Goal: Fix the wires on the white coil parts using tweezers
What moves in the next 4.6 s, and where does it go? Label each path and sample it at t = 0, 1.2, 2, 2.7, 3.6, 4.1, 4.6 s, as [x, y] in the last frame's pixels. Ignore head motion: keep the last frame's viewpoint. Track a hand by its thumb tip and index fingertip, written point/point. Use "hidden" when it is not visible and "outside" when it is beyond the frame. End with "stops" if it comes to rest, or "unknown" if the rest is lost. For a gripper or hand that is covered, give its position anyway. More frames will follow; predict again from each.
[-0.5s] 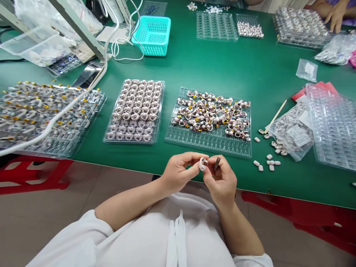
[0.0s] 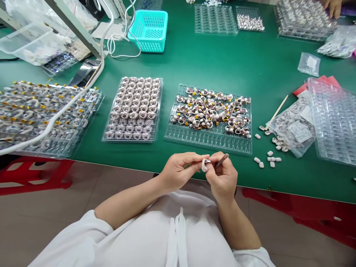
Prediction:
metal tweezers: [221, 162] [221, 164] [225, 161] [222, 161] [212, 185] [213, 183] [205, 184]
left hand: [204, 164]/[212, 160] [208, 159]/[209, 156] [210, 161]/[208, 157] [208, 165]/[208, 161] [209, 167]/[208, 166] [210, 170]/[210, 167] [210, 169]/[208, 169]
right hand: [207, 163]/[208, 165] [205, 167]/[206, 166] [212, 164]/[209, 163] [208, 165]/[212, 165] [210, 173]/[208, 169] [211, 173]/[210, 172] [209, 178]/[205, 174]

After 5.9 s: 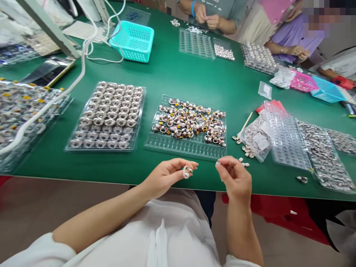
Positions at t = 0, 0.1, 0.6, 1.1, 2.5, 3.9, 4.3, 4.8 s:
white coil part: [187, 172] [192, 179] [186, 188] [183, 176] [186, 173] [189, 176] [190, 176] [192, 178]
small white oval cap: [217, 164] [203, 172] [194, 172] [197, 171] [190, 176] stops
left hand: [193, 173]/[194, 171] [196, 179]/[198, 177] [185, 186]/[193, 183] [184, 176]/[190, 172] [190, 172]/[190, 170] [186, 174]/[191, 170] [186, 174]/[194, 169] [189, 179]/[195, 172]
right hand: [218, 165]/[218, 162] [206, 174]/[206, 169] [196, 177]/[197, 173] [200, 176]/[201, 172] [194, 177]/[192, 175] stops

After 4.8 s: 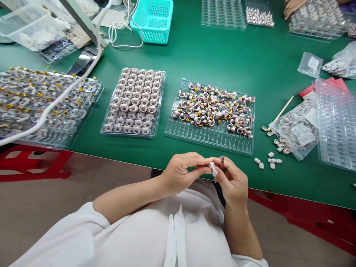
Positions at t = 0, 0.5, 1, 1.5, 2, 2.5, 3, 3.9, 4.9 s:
metal tweezers: [222, 164] [222, 169] [218, 174] [235, 182] [228, 180] [218, 178] [189, 166] [202, 168] [228, 169]
white coil part: [213, 170] [208, 170] [208, 172] [217, 179] [207, 175] [209, 172] [186, 156] hidden [150, 116]
white coil part with yellow tab: hidden hidden hidden hidden hidden hidden hidden [173, 114] [208, 171]
small white oval cap: [212, 165] [209, 166] [211, 170] [213, 174] [203, 171] hidden hidden hidden hidden
left hand: [210, 170]/[217, 164] [206, 167]/[215, 165] [211, 170]/[204, 159] [216, 189]/[225, 162] [205, 181]/[215, 162] [208, 184]/[216, 159] [178, 162]/[184, 159] [173, 119]/[173, 115] [210, 170]/[205, 170]
right hand: [213, 168]/[211, 163] [209, 169]/[207, 164] [206, 174]/[202, 165] [212, 178]/[206, 175] [205, 176]/[199, 176] [208, 173]/[204, 170] [192, 167]/[187, 152] [204, 168]/[196, 161] [218, 172]/[213, 163]

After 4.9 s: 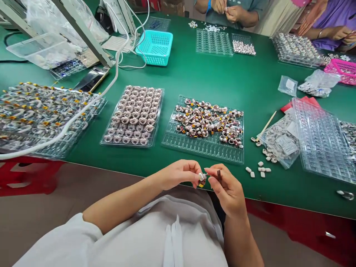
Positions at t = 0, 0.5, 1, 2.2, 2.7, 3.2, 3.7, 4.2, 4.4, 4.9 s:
metal tweezers: [220, 177] [218, 176] [221, 176] [212, 171] [220, 171] [215, 171] [208, 170] [215, 168] [214, 166] [212, 168]
white coil part with yellow tab: [202, 179] [206, 171] [211, 172] [200, 180] [198, 171] [200, 173] [198, 167] [198, 171] stops
left hand: [203, 178]/[200, 178] [205, 179]/[204, 174] [199, 171]/[201, 169] [198, 180]/[205, 174] [197, 170]/[204, 168] [196, 170]/[208, 169] [200, 167]/[204, 163] [197, 169]/[204, 165] [197, 172]/[207, 170] [197, 172]/[203, 168]
right hand: [211, 180]/[206, 172] [206, 179]/[208, 169] [212, 177]/[211, 167] [203, 175]/[204, 172] [211, 174]/[208, 175] [205, 176]/[204, 175] [201, 171]/[200, 170] [205, 170]/[202, 170] [206, 168]/[200, 173] [202, 173]/[200, 173]

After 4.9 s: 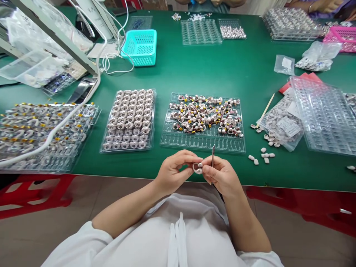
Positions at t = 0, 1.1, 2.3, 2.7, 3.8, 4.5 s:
metal tweezers: [212, 161] [219, 164] [218, 172] [216, 171] [211, 172] [212, 163]
white coil part with yellow tab: [197, 168] [202, 168] [203, 167] [203, 168] [201, 171] [205, 166]
left hand: [197, 167]/[203, 162] [200, 166]/[207, 165] [209, 168]/[207, 166] [208, 170]/[207, 167] [204, 173]/[201, 167] [204, 171]/[204, 166]
right hand: [202, 167]/[201, 168] [206, 170]/[206, 167] [209, 172]/[208, 169] [209, 173]/[206, 169] [206, 173]/[202, 174] [206, 166]/[205, 168]

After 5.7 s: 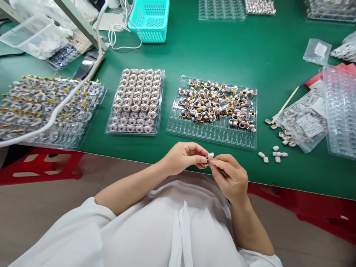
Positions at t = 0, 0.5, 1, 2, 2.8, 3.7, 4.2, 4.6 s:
metal tweezers: [221, 171] [208, 174] [228, 165] [233, 171] [243, 170] [238, 167] [237, 163] [237, 168]
left hand: [212, 160]/[209, 157] [208, 161]/[210, 161] [211, 158]/[213, 156] [214, 154]/[213, 150] [208, 153]/[210, 150] [209, 153]/[210, 152] [208, 157]/[210, 155] [213, 162]/[212, 161]
right hand: [213, 167]/[208, 162] [212, 169]/[204, 167] [220, 165]/[218, 159] [222, 168]/[219, 160] [237, 170]/[234, 163] [235, 167]/[229, 162] [234, 162]/[230, 159] [238, 170]/[231, 167]

